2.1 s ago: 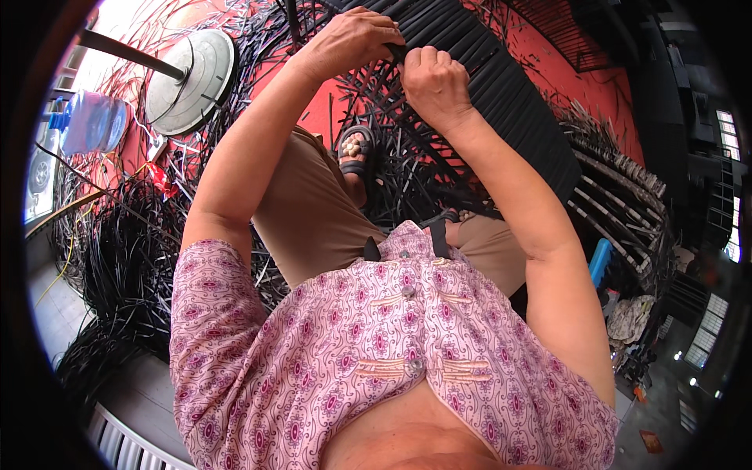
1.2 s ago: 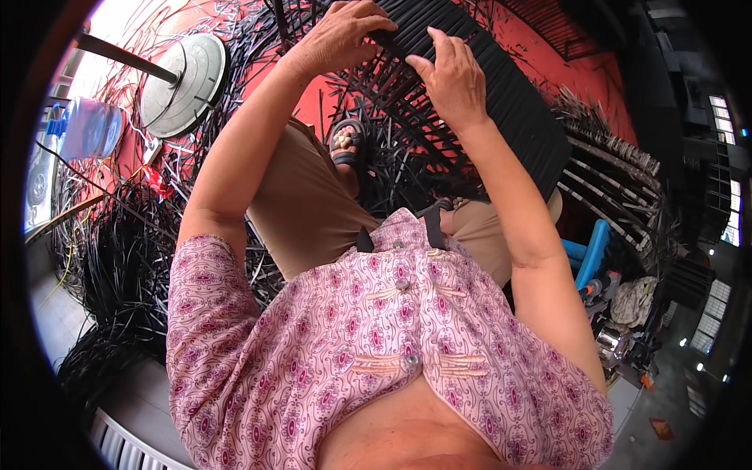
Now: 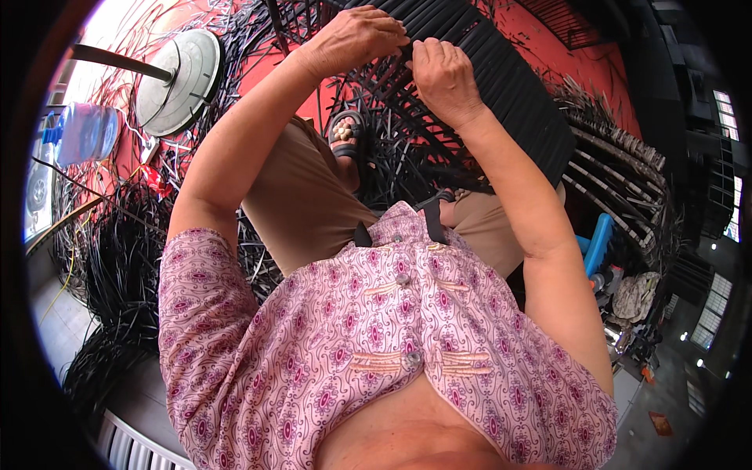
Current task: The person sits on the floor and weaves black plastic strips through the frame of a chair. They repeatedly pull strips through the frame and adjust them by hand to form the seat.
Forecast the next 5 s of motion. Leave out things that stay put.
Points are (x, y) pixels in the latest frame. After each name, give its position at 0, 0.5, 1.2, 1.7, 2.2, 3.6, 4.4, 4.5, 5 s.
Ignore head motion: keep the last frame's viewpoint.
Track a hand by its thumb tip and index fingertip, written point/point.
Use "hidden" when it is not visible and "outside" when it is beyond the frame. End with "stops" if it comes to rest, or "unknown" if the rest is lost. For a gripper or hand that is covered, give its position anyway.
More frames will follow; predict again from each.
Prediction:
black strip-woven chair frame: (444, 49) (442, 54) (443, 56) (452, 67) (452, 71) (459, 41) (486, 47) (488, 48) (492, 55)
left hand: (393, 52)/(405, 39) (393, 51)/(409, 39) (404, 46)/(412, 35) (426, 72)/(443, 58) (427, 70)/(442, 58) (470, 42)/(486, 34) (492, 55)/(494, 51) (487, 54)/(492, 48) (496, 76)/(510, 68)
right hand: (420, 57)/(424, 56) (426, 52)/(429, 52) (435, 78)/(451, 51) (451, 85)/(456, 64) (453, 83)/(455, 67) (488, 75)/(504, 63) (497, 71)/(507, 63) (500, 75)/(512, 67) (512, 100)/(527, 87)

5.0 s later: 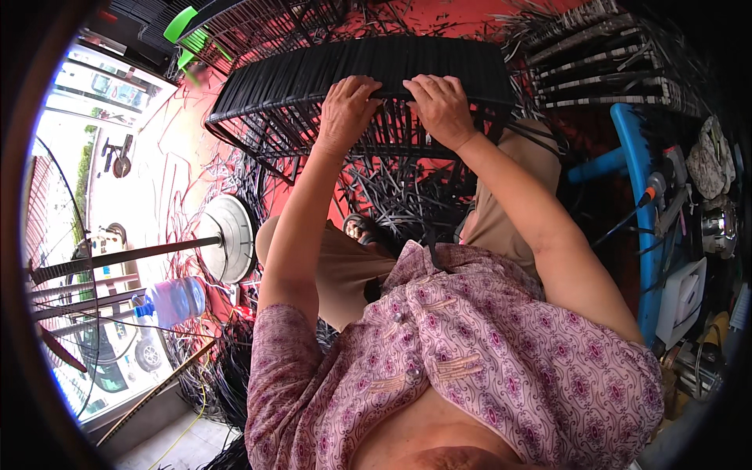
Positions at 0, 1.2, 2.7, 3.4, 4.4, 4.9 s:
black strip-woven chair frame: (358, 92) (359, 106) (371, 108) (372, 100) (358, 108) (374, 108)
left hand: (377, 102)/(378, 85) (385, 119)/(383, 106) (414, 124)/(412, 110) (447, 116)/(452, 95) (451, 126)/(450, 112) (451, 116)/(448, 103)
right hand: (413, 101)/(408, 83) (403, 124)/(403, 106) (435, 128)/(439, 106) (474, 116)/(472, 98) (472, 122)/(472, 104) (465, 118)/(467, 98)

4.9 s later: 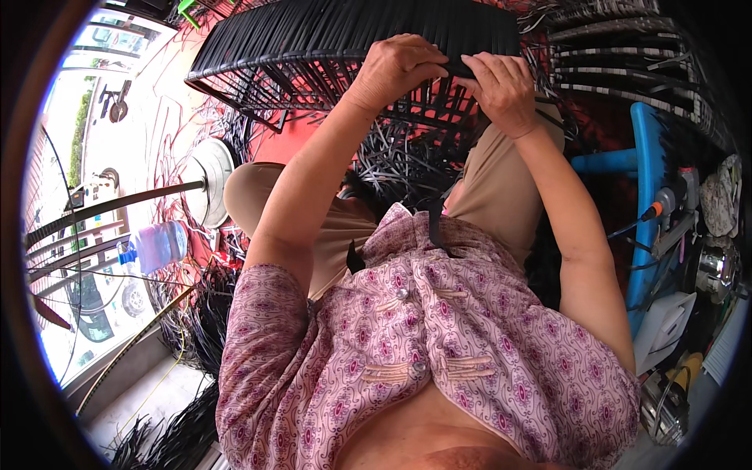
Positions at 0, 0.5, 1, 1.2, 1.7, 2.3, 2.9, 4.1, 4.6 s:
black strip-woven chair frame: (355, 56) (358, 40) (356, 57) (356, 69) (330, 76) (327, 79) stops
left hand: (443, 73)/(443, 59) (448, 49)/(448, 37) (443, 72)/(441, 59) (442, 85)/(442, 72) (443, 117)/(466, 107) (451, 129)/(472, 114) (445, 139)/(463, 127) (449, 149)/(463, 130) (458, 147)/(463, 128)
right hand: (461, 78)/(466, 56) (466, 56)/(468, 40) (487, 63)/(490, 47) (513, 83)/(529, 61) (487, 129)/(507, 85) (481, 136)/(498, 98) (472, 150)/(490, 110) (490, 149)/(477, 132) (485, 151)/(487, 126)

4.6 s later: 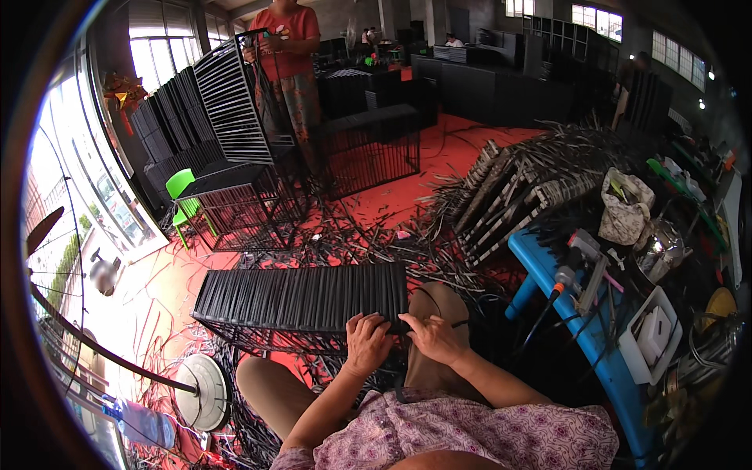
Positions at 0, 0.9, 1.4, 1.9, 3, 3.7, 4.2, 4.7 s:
left hand: (392, 337)/(389, 323) (394, 337)/(395, 325) (393, 337)/(394, 325) (394, 338)/(394, 327) (373, 333)/(372, 321) (383, 331)/(386, 319) stops
right hand: (411, 333)/(404, 316) (411, 336)/(419, 335) (415, 331)/(421, 333) (413, 332)/(421, 333) (411, 332)/(417, 318) (400, 332)/(399, 312) stops

